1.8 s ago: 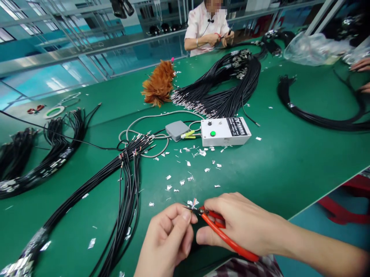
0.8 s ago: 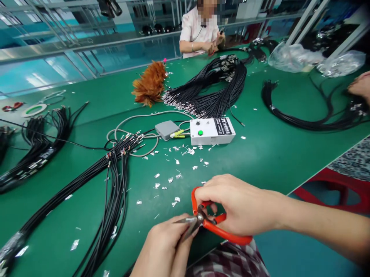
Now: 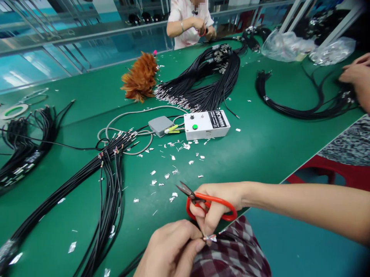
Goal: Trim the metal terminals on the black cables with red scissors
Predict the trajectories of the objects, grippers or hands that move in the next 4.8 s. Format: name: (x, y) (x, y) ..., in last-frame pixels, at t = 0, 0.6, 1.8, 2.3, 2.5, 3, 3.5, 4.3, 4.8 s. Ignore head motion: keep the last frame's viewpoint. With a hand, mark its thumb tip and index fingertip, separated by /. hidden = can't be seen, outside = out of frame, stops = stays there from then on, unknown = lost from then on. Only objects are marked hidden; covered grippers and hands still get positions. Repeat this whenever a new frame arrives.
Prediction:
red scissors: (205, 202) (218, 176) (191, 194) (183, 197) (178, 199) (179, 198) (199, 184) (205, 183) (193, 195)
black cable with foil tip: (205, 239) (174, 202) (169, 194) (150, 198) (150, 200) (154, 201) (167, 199) (184, 200) (171, 195)
left hand: (201, 238)/(205, 255) (173, 206)/(176, 208) (169, 193)/(173, 184) (147, 195)/(159, 185) (148, 196)/(160, 186) (151, 197)/(163, 187) (165, 197)/(163, 185) unknown
right hand: (210, 238)/(203, 216) (202, 200)/(209, 190) (175, 191)/(182, 195) (170, 204)/(184, 195) (165, 200)/(181, 197) (168, 197)/(184, 198) (177, 181)/(187, 187) (184, 192)/(195, 187) (185, 193)/(197, 194)

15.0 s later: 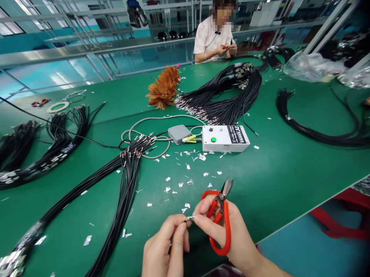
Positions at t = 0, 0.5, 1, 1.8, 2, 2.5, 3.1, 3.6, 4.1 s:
red scissors: (219, 214) (221, 213) (223, 242) (219, 240) (221, 240) (218, 241) (219, 240) (224, 243) (224, 242)
black cable with foil tip: (186, 220) (190, 225) (186, 213) (186, 216) (181, 214) (183, 217) (186, 219) (183, 220) (190, 221)
right hand: (194, 217)/(202, 215) (198, 218)/(207, 217) (209, 249)/(230, 246) (200, 250)/(225, 241) (203, 245)/(230, 242) (199, 256)/(223, 246) (199, 254)/(222, 246) (205, 253)/(228, 244) (202, 259)/(225, 249)

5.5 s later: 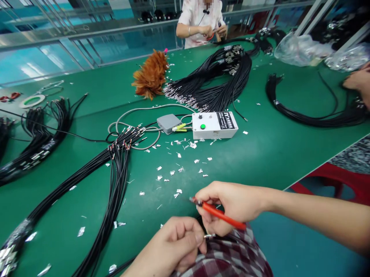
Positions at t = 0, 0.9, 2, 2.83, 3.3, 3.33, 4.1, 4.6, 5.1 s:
red scissors: (217, 213) (208, 241) (209, 217) (210, 223) (212, 224) (211, 225) (211, 216) (213, 224) (213, 218)
right hand: (218, 235)/(212, 227) (214, 225)/(214, 227) (212, 218)/(212, 218) (214, 235)/(209, 230) (216, 234)/(214, 230) (217, 235)/(214, 232) (213, 232)/(215, 223) (218, 238)/(211, 230) (207, 245)/(201, 224)

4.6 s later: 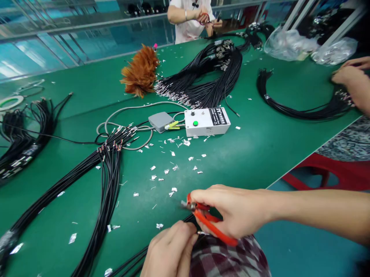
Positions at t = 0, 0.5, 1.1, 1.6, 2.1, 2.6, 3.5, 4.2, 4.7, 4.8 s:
red scissors: (207, 219) (207, 214) (211, 195) (209, 192) (212, 194) (207, 193) (200, 218) (207, 201) (205, 165) (195, 168)
black cable with foil tip: (199, 233) (194, 233) (186, 214) (186, 209) (185, 209) (186, 209) hidden (200, 231) (173, 200) (168, 195)
right hand: (212, 232)/(205, 226) (201, 241)/(196, 220) (192, 213)/(201, 199) (190, 208)/(201, 193) (190, 209)/(201, 194) (185, 210)/(197, 194) (202, 215)/(200, 216) (203, 232)/(200, 210) (195, 178)/(198, 173) (197, 168)/(196, 167)

